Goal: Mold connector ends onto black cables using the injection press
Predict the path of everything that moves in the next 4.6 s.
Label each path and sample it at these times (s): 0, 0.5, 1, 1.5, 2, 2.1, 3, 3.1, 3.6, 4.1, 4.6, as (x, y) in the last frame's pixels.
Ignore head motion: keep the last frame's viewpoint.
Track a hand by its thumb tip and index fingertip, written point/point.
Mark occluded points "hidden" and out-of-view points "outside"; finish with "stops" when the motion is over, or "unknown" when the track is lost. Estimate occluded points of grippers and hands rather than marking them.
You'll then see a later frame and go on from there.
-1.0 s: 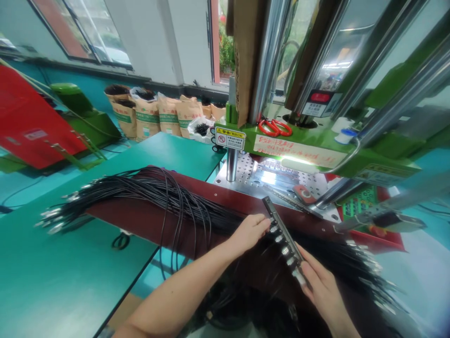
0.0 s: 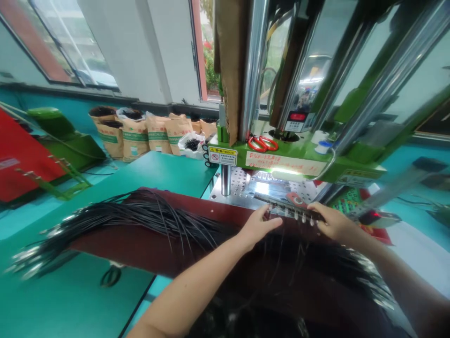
small bunch of black cables: (288, 239) (274, 212) (273, 206) (272, 211) (271, 212) (272, 212) (271, 212) (271, 213) (268, 211) (271, 212) (272, 215)
left hand: (282, 219)/(280, 212) (281, 209)/(284, 209) (271, 192)/(275, 192) (264, 185)/(262, 187) (255, 187)/(257, 181) (257, 185)/(258, 183) (267, 184)/(268, 182) (271, 187)/(270, 186) (268, 188)/(268, 187) (268, 182)/(270, 182) (273, 186)/(270, 183)
right hand: (321, 221)/(306, 211) (291, 181)/(291, 182) unknown

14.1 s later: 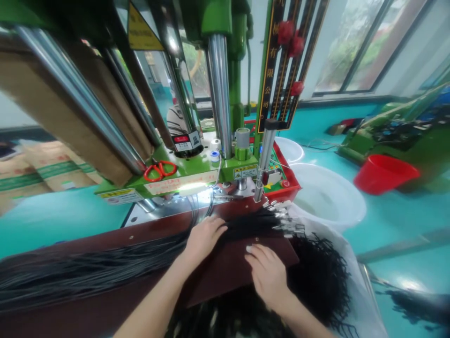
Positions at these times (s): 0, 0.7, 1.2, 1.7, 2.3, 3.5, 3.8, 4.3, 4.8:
small bunch of black cables: (243, 223) (226, 206) (243, 247) (241, 245) (234, 254) (217, 248) (228, 265) stops
left hand: (225, 226)/(225, 225) (209, 221)/(210, 221) (233, 315)/(237, 285) (242, 248)/(248, 258) (240, 235)/(245, 239) (228, 220)/(227, 227) (247, 240)/(241, 246) (246, 240)/(243, 248) (240, 236)/(236, 242)
right hand: (257, 265)/(245, 257) (248, 248)/(241, 240) (230, 234)/(223, 242) (234, 199)/(226, 193) (219, 223)/(212, 216) (253, 234)/(249, 229) (255, 227)/(251, 220) (249, 232)/(249, 222) (251, 231)/(250, 222)

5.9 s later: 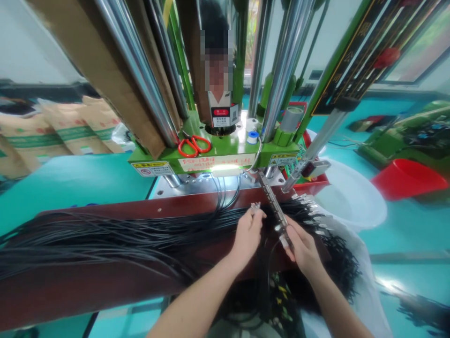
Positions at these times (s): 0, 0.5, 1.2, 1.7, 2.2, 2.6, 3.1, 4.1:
metal connector jig bar: (275, 207) (272, 208) (271, 209) (265, 211) (268, 212) (268, 214) (268, 217) (276, 214)
left hand: (263, 211)/(264, 219) (271, 217)/(267, 226) (265, 214)/(260, 221) (263, 214)/(257, 221) (260, 209)/(254, 216) (260, 209)/(254, 217) (252, 204)/(249, 212) (256, 207)/(259, 219)
right hand: (287, 225)/(281, 214) (286, 226)/(280, 214) (284, 226)/(278, 215) (279, 231)/(272, 217) (285, 228)/(277, 216) (284, 228)/(275, 218) (281, 230)/(275, 219) (293, 239)/(284, 223)

